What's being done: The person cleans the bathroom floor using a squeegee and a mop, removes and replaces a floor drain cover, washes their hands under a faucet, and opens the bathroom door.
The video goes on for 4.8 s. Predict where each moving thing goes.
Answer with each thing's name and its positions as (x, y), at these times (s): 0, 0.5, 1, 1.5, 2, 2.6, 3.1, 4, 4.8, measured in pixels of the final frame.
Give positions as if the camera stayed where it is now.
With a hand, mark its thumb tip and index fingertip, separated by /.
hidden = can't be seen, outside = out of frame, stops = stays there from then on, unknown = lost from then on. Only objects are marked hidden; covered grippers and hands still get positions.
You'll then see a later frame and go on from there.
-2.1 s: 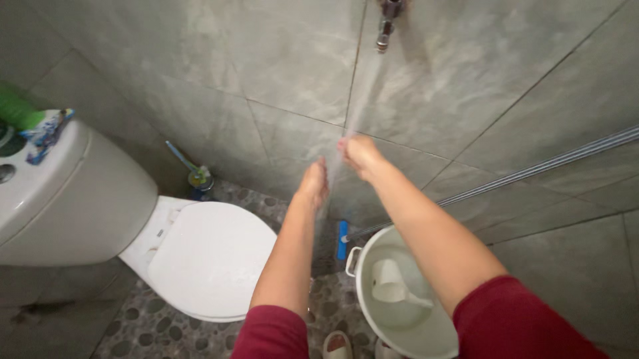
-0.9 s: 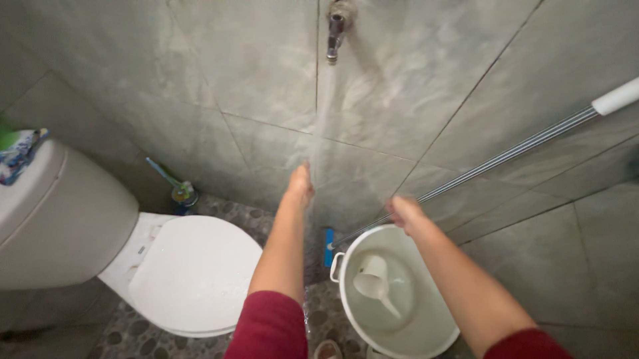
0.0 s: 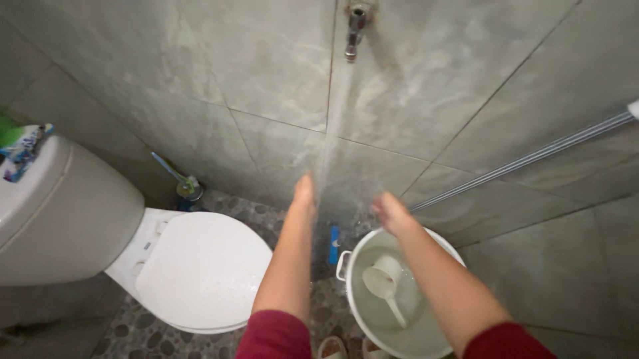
mop with metal pole, blue head and grey strands: (499, 173) (497, 167) (469, 182) (414, 162) (422, 161) (433, 127) (391, 119) (407, 108) (371, 123)
left hand: (309, 172)/(314, 175) (300, 214)/(299, 221) (285, 227)/(288, 232) (284, 244)/(286, 247) (292, 233)/(296, 237) (296, 208)/(299, 211) (293, 209)/(293, 211) (291, 216)/(292, 217) (288, 219)/(294, 221)
right hand: (379, 188)/(370, 190) (450, 170)/(456, 172) (490, 20)/(499, 72) (370, 136)/(381, 159) (375, 116)/(391, 139) (429, 55)/(448, 72) (352, 147)/(357, 151) (370, 117)/(388, 126) (335, 152)/(350, 157)

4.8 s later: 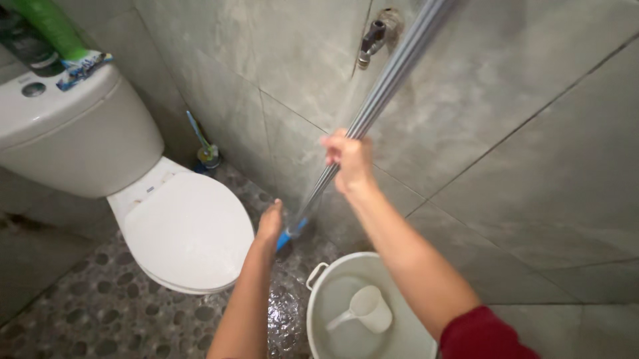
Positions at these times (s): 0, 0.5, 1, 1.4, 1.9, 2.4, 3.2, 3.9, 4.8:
mop with metal pole, blue head and grey strands: (364, 120) (446, 184) (439, 243) (439, 243) (439, 243) (439, 243) (439, 243) (439, 243) (56, 319)
left hand: (277, 200)/(283, 205) (282, 206)/(285, 208) (313, 189)/(319, 197) (323, 150)/(329, 161) (315, 154)/(316, 158) (287, 180)/(288, 186) (273, 206)/(271, 207) (191, 291)/(197, 286) outside
right hand: (328, 141)/(341, 151) (378, 202)/(380, 206) (368, 186)/(365, 190) (363, 32)/(391, 9) (355, 37)/(381, 23) (353, 34)/(379, 18) (394, 113)/(400, 78) (450, 229)/(449, 231) outside

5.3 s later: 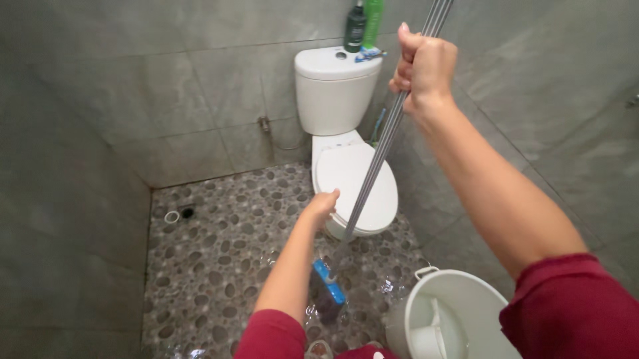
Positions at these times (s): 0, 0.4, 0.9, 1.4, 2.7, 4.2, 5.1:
mop with metal pole, blue head and grey strands: (382, 150) (343, 148) (370, 175) (366, 173) (345, 192) (356, 193) (413, 177)
left hand: (338, 189)/(336, 198) (296, 211)/(317, 223) (318, 199)/(320, 198) (313, 185)/(300, 191) (326, 173)/(309, 173) (346, 170)/(334, 165) (332, 190)/(335, 191)
right hand: (404, 24)/(420, 57) outside/(390, 41) (508, 71)/(501, 92) (511, 107)/(503, 118) (483, 212)/(481, 219) (491, 250)/(495, 260) (511, 99)/(525, 113)

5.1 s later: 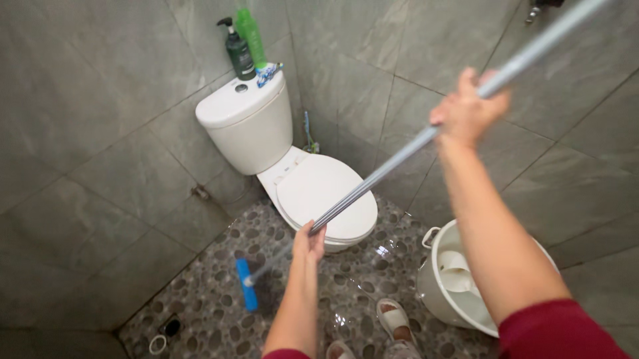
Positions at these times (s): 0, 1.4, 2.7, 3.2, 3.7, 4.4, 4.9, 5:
mop with metal pole, blue head and grey strands: (384, 170) (171, 267) (155, 278) (183, 338) outside outside outside outside
blue and white detergent sachet: (268, 74) (268, 74) (278, 104) (265, 184) (274, 235) (267, 261) (256, 264) (257, 265)
left hand: (311, 221)/(314, 220) (232, 238)/(236, 245) (190, 241)/(205, 245) (215, 305)/(219, 313) (209, 340)/(223, 347) (226, 349)/(241, 356) outside outside
right hand: (470, 68)/(487, 75) (280, 111)/(274, 106) (276, 116)/(276, 114) (278, 196)/(273, 189) (279, 241)/(289, 230) (275, 256)/(264, 253) (262, 265)/(265, 255) (265, 262)/(265, 255)

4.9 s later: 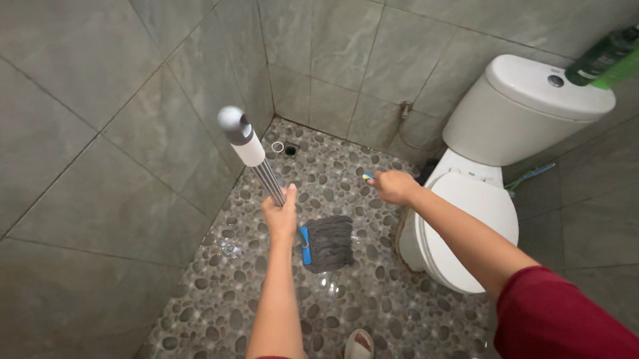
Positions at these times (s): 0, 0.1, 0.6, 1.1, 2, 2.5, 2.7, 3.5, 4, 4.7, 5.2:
mop with metal pole, blue head and grey strands: (274, 187) (274, 188) (282, 185) (277, 170) (354, 81) (357, 95) (364, 81) (323, 152) (349, 74) (328, 72) (411, 159)
blue and white detergent sachet: (368, 177) (368, 179) (365, 175) (369, 158) (501, 126) (584, 65) (554, 73) stops
left hand: (292, 187)/(291, 201) (293, 186)/(290, 202) (295, 183)/(295, 196) (293, 172)/(293, 186) (371, 97)/(368, 118) (379, 104)/(375, 115) (379, 86)/(375, 103) (349, 148)/(341, 161) outside (343, 30)/(337, 44) (410, 177)/(405, 164)
right hand: (370, 184)/(378, 184) (373, 185)/(378, 183) (374, 186)/(371, 182) (371, 173)/(385, 157) (487, 133)/(502, 124) (574, 76)/(582, 78) (484, 99)/(482, 96) (402, 174)/(400, 173) (437, 182)/(434, 186) (440, 197)/(438, 199) (406, 141)/(412, 136)

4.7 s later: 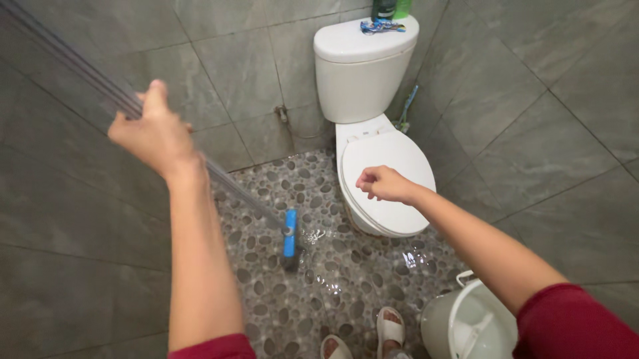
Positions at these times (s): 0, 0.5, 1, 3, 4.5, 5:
mop with metal pole, blue head and grey strands: (170, 138) (313, 170) hidden (368, 158) hidden (344, 135)
left hand: (158, 88)/(161, 105) (324, 184)/(315, 173) (303, 156)/(292, 135) (280, 240)/(272, 235) (265, 242)/(260, 238) (266, 228)/(261, 225)
right hand: (361, 187)/(361, 188) (293, 163)/(298, 153) unknown

